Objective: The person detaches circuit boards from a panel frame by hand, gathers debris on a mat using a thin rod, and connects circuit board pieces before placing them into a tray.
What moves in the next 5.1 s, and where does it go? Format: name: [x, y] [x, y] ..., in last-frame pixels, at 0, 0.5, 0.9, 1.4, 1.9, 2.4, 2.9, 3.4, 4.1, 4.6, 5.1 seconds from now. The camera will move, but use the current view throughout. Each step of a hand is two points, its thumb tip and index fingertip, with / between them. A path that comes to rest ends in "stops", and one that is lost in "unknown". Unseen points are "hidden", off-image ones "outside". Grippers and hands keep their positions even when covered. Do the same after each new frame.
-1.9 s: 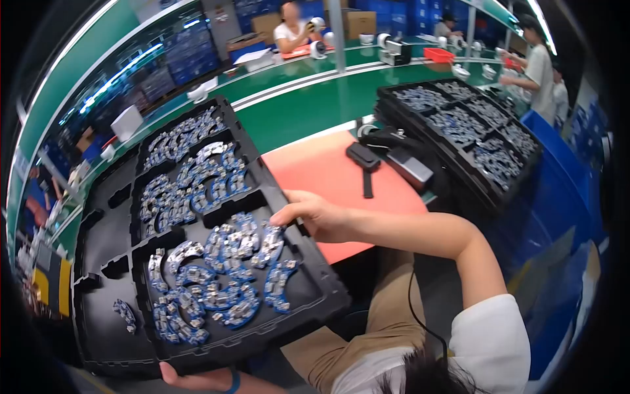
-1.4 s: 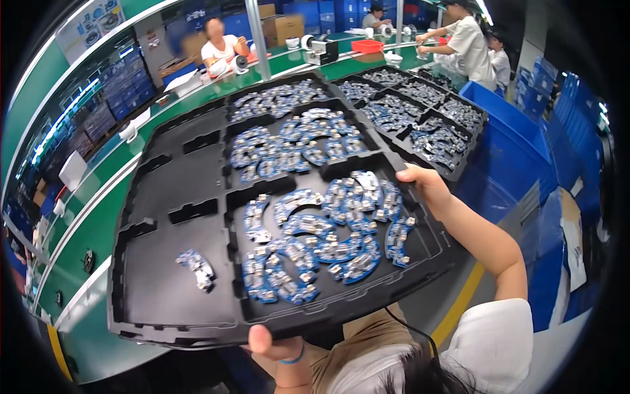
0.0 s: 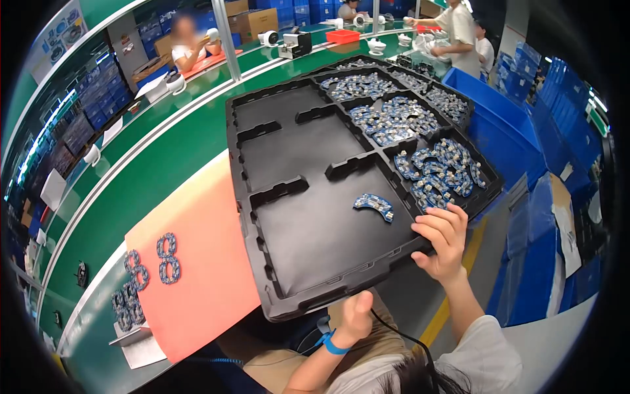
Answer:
black compartment tray of circuit boards: [349, 172] [350, 163] [356, 135] [348, 119] [329, 119] [340, 113] [349, 109] stops
blue figure-eight circuit board panel: [136, 270] [136, 270] [136, 270] [136, 270] [136, 270] [136, 270] [134, 260] [160, 223] [156, 224] [252, 272] [243, 264]
blue figure-eight circuit board panel: [168, 258] [168, 258] [168, 258] [168, 258] [168, 258] [168, 258] [170, 256] hidden hidden [165, 244] [165, 244]
left hand: [363, 297]/[366, 271] [313, 293]/[251, 264] [341, 282]/[297, 233] [256, 291]/[229, 263] [191, 328]/[185, 323] [113, 331]/[109, 326] [130, 274]/[113, 265] [150, 241]/[129, 216] [151, 222]/[160, 221] [238, 276]/[237, 272] [253, 266]/[238, 241]
right hand: [408, 255]/[419, 226] [394, 231]/[407, 223] [313, 258]/[320, 236] [327, 208]/[331, 185] [318, 204]/[321, 186] [341, 202]/[346, 182] [138, 265]/[141, 246] [133, 198]/[143, 203] [144, 192]/[151, 209] [241, 274]/[240, 262] [382, 132]/[395, 135]

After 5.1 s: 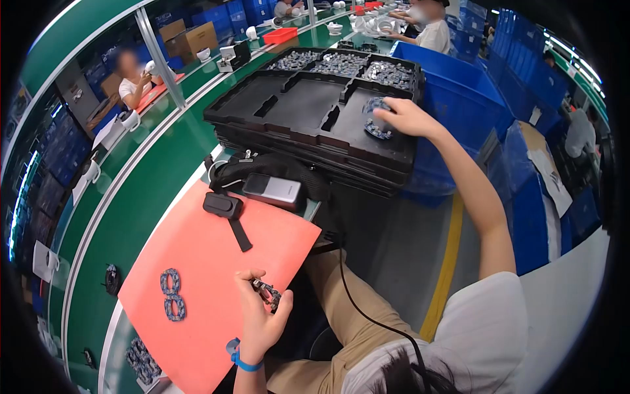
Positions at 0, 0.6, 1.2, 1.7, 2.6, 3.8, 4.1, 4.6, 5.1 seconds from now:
blue figure-eight circuit board panel: [266, 293] [286, 292] [309, 269] [351, 119] [349, 126] hidden hidden hidden hidden
blue figure-eight circuit board panel: [173, 295] [173, 295] [173, 295] [173, 295] [173, 295] [173, 295] [173, 295] [179, 283] [175, 285]
left hand: [288, 295]/[262, 274] [314, 279]/[284, 283] [308, 284]/[290, 237] [305, 265]/[263, 232] [192, 367]/[179, 362] [195, 364]/[174, 363] [189, 318]/[159, 321] [187, 291]/[163, 280] [182, 291]/[167, 289]
right hand: [374, 113]/[384, 113] [321, 315]/[310, 294] [332, 278]/[325, 267] [362, 114]/[364, 118] [374, 96]/[374, 93] [296, 234]/[290, 234] [198, 294]/[193, 284] [157, 260]/[169, 262] [148, 265]/[168, 273]

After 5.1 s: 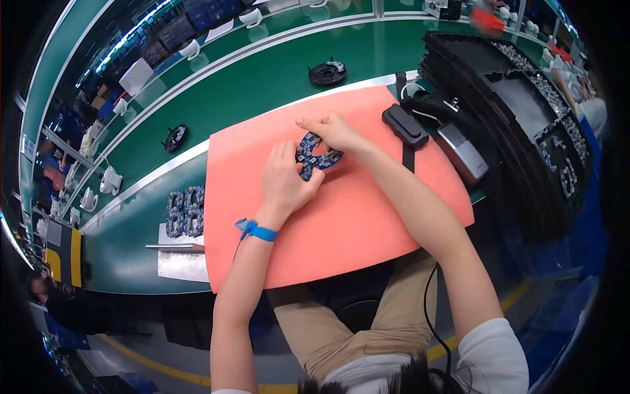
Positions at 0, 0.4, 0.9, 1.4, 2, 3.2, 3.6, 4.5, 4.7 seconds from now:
blue figure-eight circuit board panel: [313, 158] [297, 163] [282, 158] [304, 144] [564, 168] hidden hidden hidden hidden
left hand: [314, 169]/[299, 155] [276, 136]/[272, 141] [245, 126]/[255, 136] [251, 122]/[274, 122] [347, 187]/[349, 161] [424, 255]/[415, 272] [422, 211]/[418, 212] [412, 200]/[409, 190] [406, 205]/[402, 195]
right hand: [297, 118]/[312, 141] [290, 156]/[291, 160] [273, 154]/[275, 155] [301, 136]/[301, 137] [563, 150]/[565, 153] [427, 309]/[427, 294] [583, 188]/[578, 189] [567, 148]/[568, 144] [563, 153]/[565, 149]

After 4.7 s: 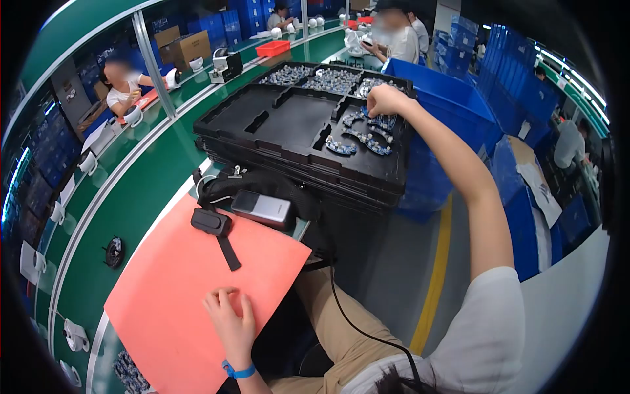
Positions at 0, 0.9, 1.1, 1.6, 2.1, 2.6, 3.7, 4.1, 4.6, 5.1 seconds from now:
curved blue circuit board pair: hidden hidden hidden [368, 118] [339, 349] [331, 352] [407, 116] [415, 94] hidden hidden
left hand: [243, 298]/[235, 293] [239, 306]/[232, 300] [241, 318]/[235, 313] [266, 313]/[257, 308] [345, 352]/[339, 347] [324, 358]/[332, 353] [317, 341]/[303, 332] [312, 340]/[296, 332] [318, 331]/[301, 323] [317, 336]/[300, 328]
right hand: [373, 118]/[373, 112] [368, 104]/[369, 100] [377, 116]/[380, 115] [367, 111]/[365, 113] [328, 329]/[339, 338] [324, 336]/[337, 347] [396, 121]/[397, 114] [407, 101]/[407, 94] [401, 89]/[412, 97] [405, 112]/[421, 109]

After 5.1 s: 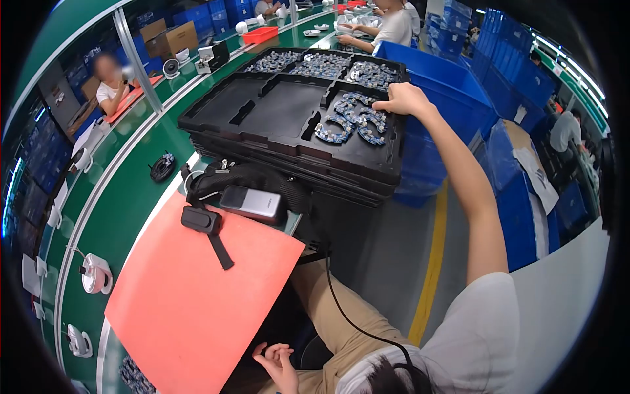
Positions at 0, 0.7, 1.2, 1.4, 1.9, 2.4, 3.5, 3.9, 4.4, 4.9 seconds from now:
blue figure-eight circuit board panel: [129, 376] [129, 376] [129, 376] outside [233, 384] [300, 388] [264, 380] [281, 379] [263, 366] [254, 370]
left hand: [282, 349]/[265, 340] outside outside outside outside outside [254, 378]/[261, 376] [269, 364]/[275, 359] [275, 364]/[261, 364] [258, 367]/[245, 363]
right hand: [375, 107]/[396, 103] [312, 123]/[325, 124] [192, 373]/[183, 367] [188, 372]/[180, 369] outside outside [274, 386]/[268, 380] [305, 297]/[308, 294] [309, 330]/[308, 327] [276, 379]/[274, 372]

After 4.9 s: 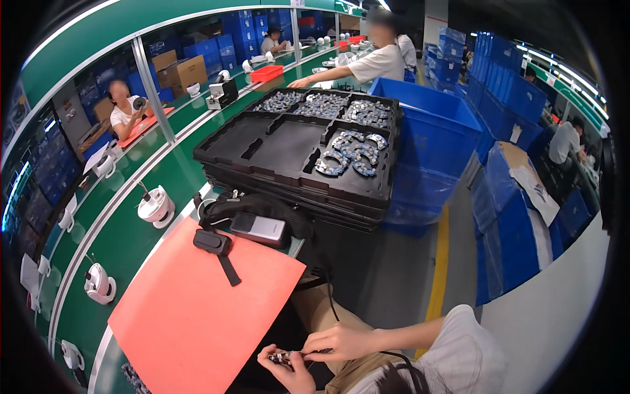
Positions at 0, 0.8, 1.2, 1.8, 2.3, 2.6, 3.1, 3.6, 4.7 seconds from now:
blue figure-eight circuit board panel: [285, 358] [288, 365] [294, 366] [279, 369] [279, 372] [288, 368] [313, 330] [327, 263] [346, 127]
left hand: [291, 350]/[278, 347] [298, 353]/[286, 361] [300, 358]/[289, 367] [292, 361]/[284, 363] [289, 365]/[283, 364] [287, 367]/[284, 351] [307, 338]/[262, 315] [311, 303]/[270, 276] unknown
right hand: [310, 359]/[307, 354] [313, 366]/[311, 363] [315, 357]/[312, 355] [355, 168]/[362, 172] [329, 153]/[326, 160] [325, 167]/[317, 168] [335, 292]/[323, 290] [350, 254]/[348, 251] [353, 120]/[352, 118]

